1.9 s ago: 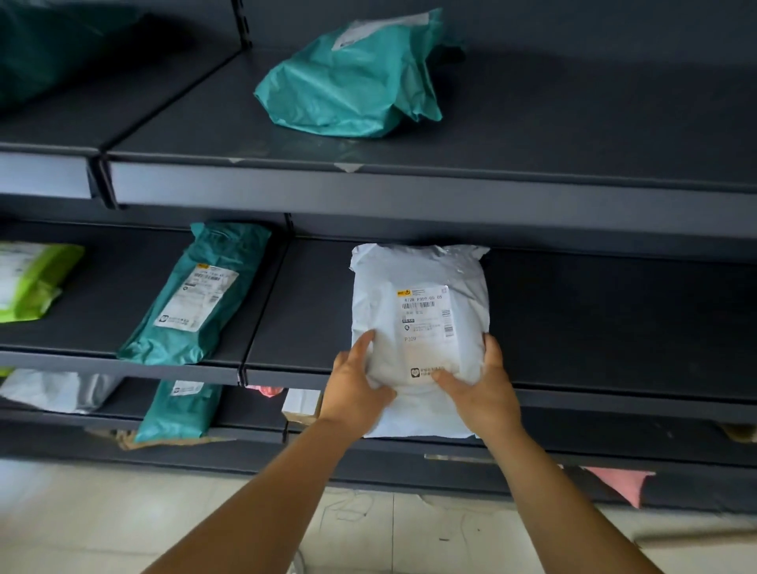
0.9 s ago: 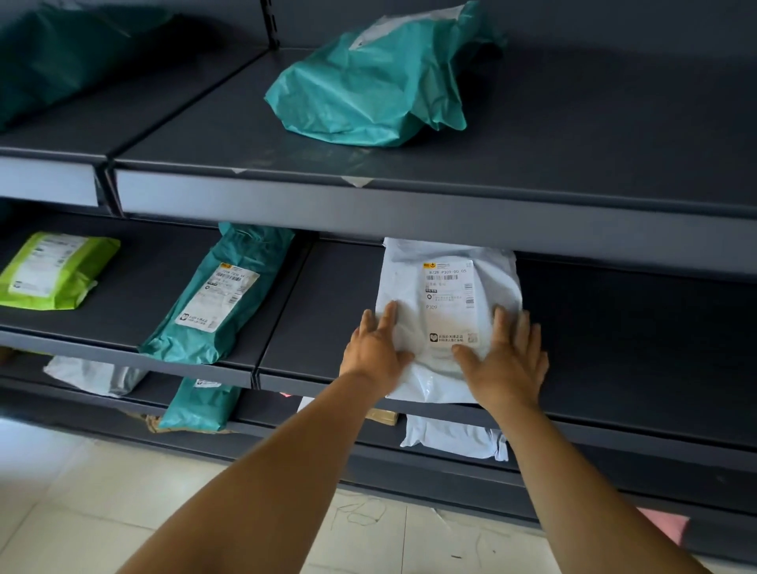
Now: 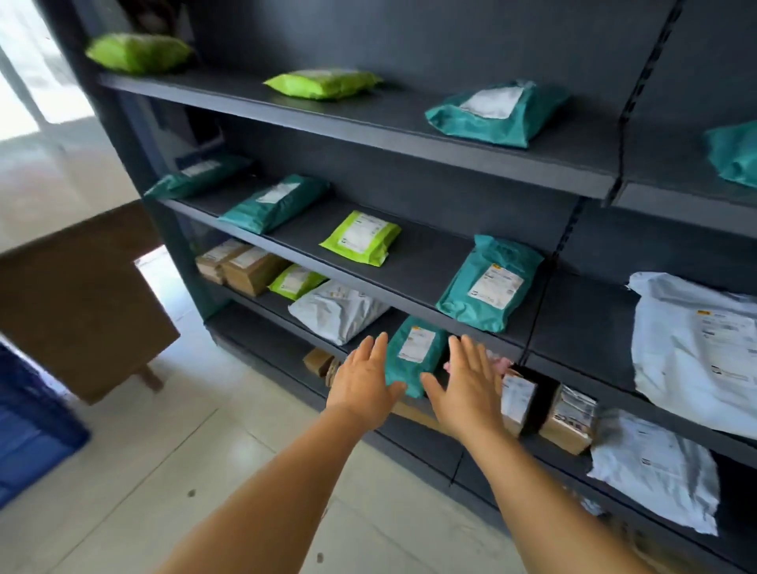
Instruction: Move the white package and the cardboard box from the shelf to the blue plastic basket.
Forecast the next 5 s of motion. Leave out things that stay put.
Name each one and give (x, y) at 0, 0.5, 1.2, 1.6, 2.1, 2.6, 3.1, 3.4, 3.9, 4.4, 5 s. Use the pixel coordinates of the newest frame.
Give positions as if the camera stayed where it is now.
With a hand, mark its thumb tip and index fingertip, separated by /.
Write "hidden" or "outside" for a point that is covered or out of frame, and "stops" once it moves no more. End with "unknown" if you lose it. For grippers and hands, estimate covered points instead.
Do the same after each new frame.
small cardboard box with blue-bordered sticker: (220, 259) (220, 259) (220, 259) (220, 259) (220, 259) (220, 259) (217, 257) (211, 265) (177, 260) (53, 263) outside
left hand: (405, 377)/(381, 325) (222, 379)/(192, 334) (153, 285)/(126, 259) (143, 262)/(127, 241) (137, 248)/(133, 231) (179, 256)/(177, 245) (199, 265)/(201, 258) (195, 273)/(193, 269) (162, 274)/(160, 261) (43, 288)/(31, 266) outside
right hand: (425, 368)/(458, 330) (243, 367)/(272, 324) (172, 278)/(194, 253) (167, 258)/(190, 239) (162, 248)/(188, 237) (188, 262)/(212, 253) (200, 266)/(225, 262) (203, 271)/(224, 264) (173, 271)/(193, 259) (55, 274)/(79, 254) outside

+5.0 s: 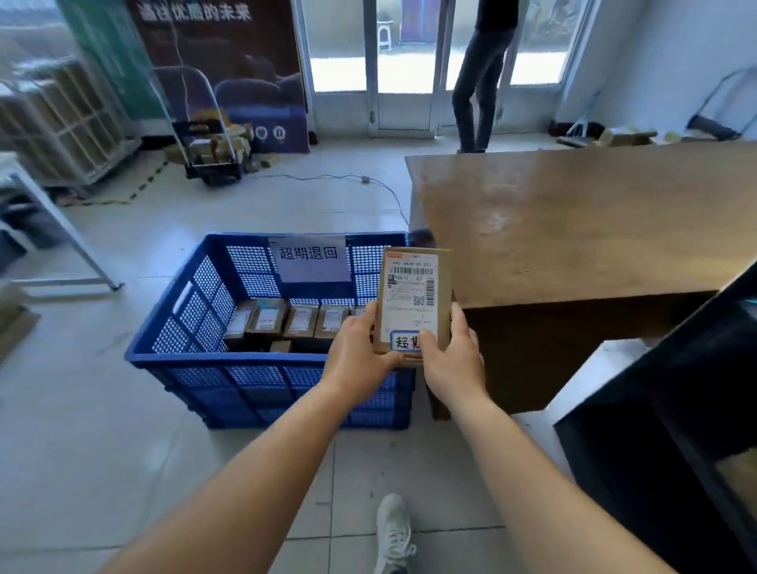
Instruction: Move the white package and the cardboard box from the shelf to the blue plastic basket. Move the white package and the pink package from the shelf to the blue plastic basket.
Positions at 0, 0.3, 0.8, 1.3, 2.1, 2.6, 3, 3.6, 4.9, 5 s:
small cardboard box with blue-bordered sticker: (413, 303) (355, 255) (318, 243) (293, 252) (298, 337) (301, 354) (301, 359) (279, 310) hidden hidden
left hand: (403, 354)/(387, 299) (351, 296)/(332, 257) (314, 271)/(304, 247) (285, 269)/(279, 253) (290, 350)/(288, 336) (286, 370)/(292, 356) (288, 373)/(291, 357) (276, 305)/(269, 289) (359, 211)/(362, 182) (390, 220)/(395, 187)
right hand: (424, 326)/(454, 296) (365, 272)/(387, 253) (327, 253)/(335, 245) (299, 259)/(305, 256) (300, 336)/(307, 335) (301, 358)/(303, 357) (303, 359)/(310, 361) (293, 301)/(305, 289) (381, 210)/(416, 198) (413, 218)/(451, 207)

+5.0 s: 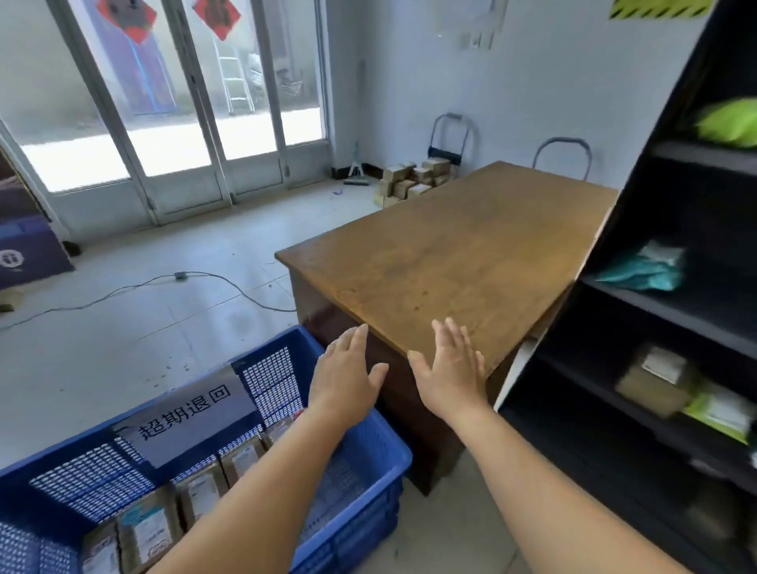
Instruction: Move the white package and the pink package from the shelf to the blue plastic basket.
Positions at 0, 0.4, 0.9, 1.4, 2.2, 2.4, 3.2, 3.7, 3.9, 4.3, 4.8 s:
left hand: (386, 357)/(362, 316) (586, 364)/(561, 318) (705, 388)/(676, 343) (667, 377)/(646, 346) (650, 388)/(640, 364) (644, 391)/(638, 369) (721, 427)/(723, 396) (707, 436)/(708, 411) (708, 442)/(706, 415) (748, 446)/(739, 413) outside
right hand: (414, 346)/(437, 315) (615, 362)/(638, 338) (727, 398)/(752, 386) (700, 388)/(722, 385) (671, 393)/(695, 388) (667, 398)/(690, 390) (728, 433)/(754, 424) (720, 438)/(737, 426) (716, 445)/(735, 433) outside outside

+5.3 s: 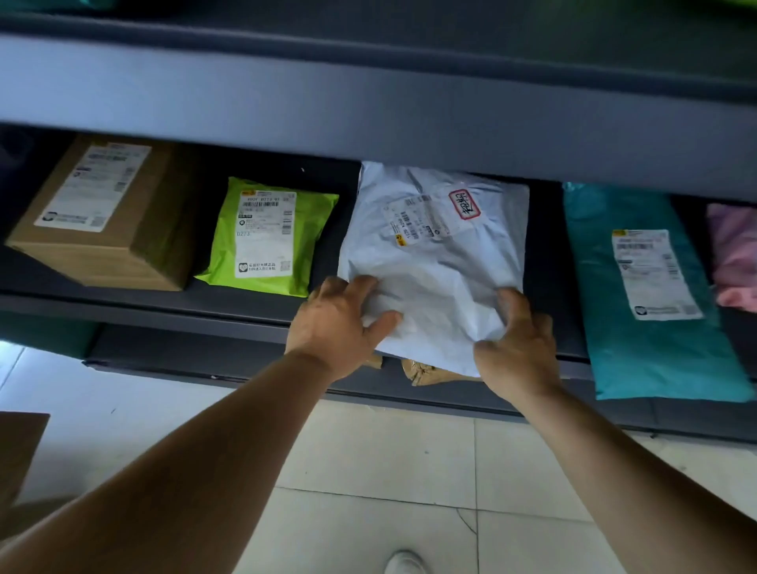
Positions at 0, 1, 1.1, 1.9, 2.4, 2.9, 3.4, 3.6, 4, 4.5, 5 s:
white mailer bag with red-bordered sticker: (435, 266) (396, 373) (371, 412) hidden hidden hidden hidden hidden outside outside outside
left hand: (395, 312)/(376, 274) (314, 387)/(318, 300) (266, 443)/(272, 338) unknown
right hand: (487, 342)/(499, 285) (438, 386)/(464, 307) (418, 432)/(444, 342) unknown

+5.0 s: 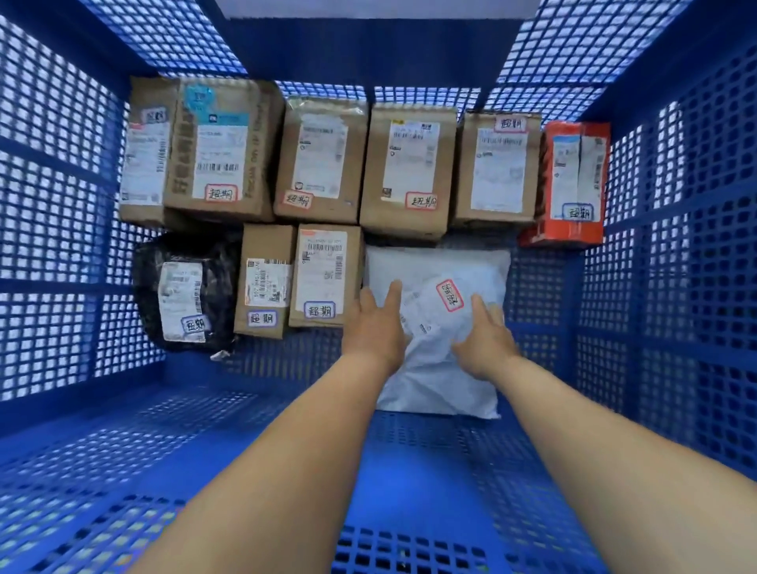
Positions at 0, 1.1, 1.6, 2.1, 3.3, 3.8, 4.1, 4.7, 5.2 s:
white mailer bag with red-bordered sticker: (436, 329) (490, 413) (490, 413) hidden hidden hidden hidden hidden hidden

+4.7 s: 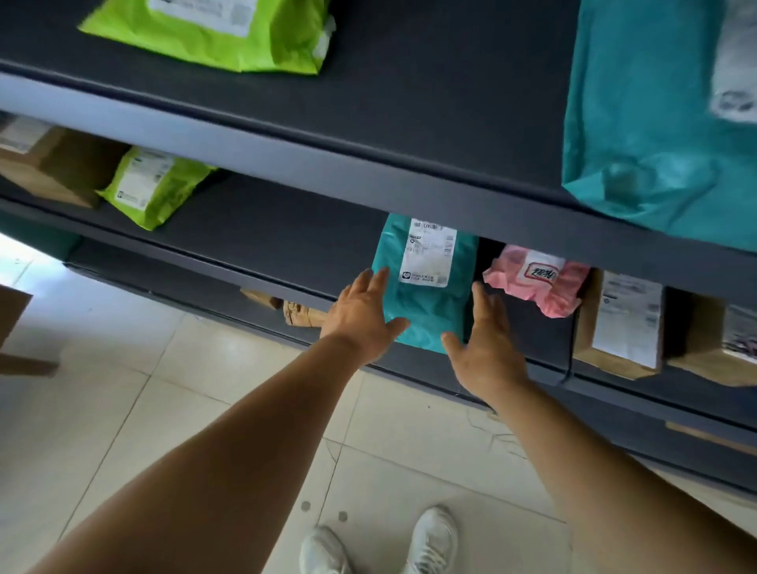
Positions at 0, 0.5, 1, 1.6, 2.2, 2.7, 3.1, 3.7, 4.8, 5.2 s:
small pink package: (537, 277) (537, 277) (537, 277) (550, 271) (540, 284) (429, 310) outside hidden hidden outside
left hand: (407, 314)/(384, 260) (407, 317)/(395, 269) (415, 271)/(404, 225) (525, 310)/(517, 271) (524, 317)/(510, 272) (425, 340)/(417, 290) (51, 524)/(13, 429) unknown
right hand: (444, 329)/(479, 278) (419, 319)/(441, 277) (436, 286)/(462, 243) (514, 305)/(540, 268) (527, 307)/(536, 276) (442, 337)/(456, 285) (66, 494)/(87, 398) unknown

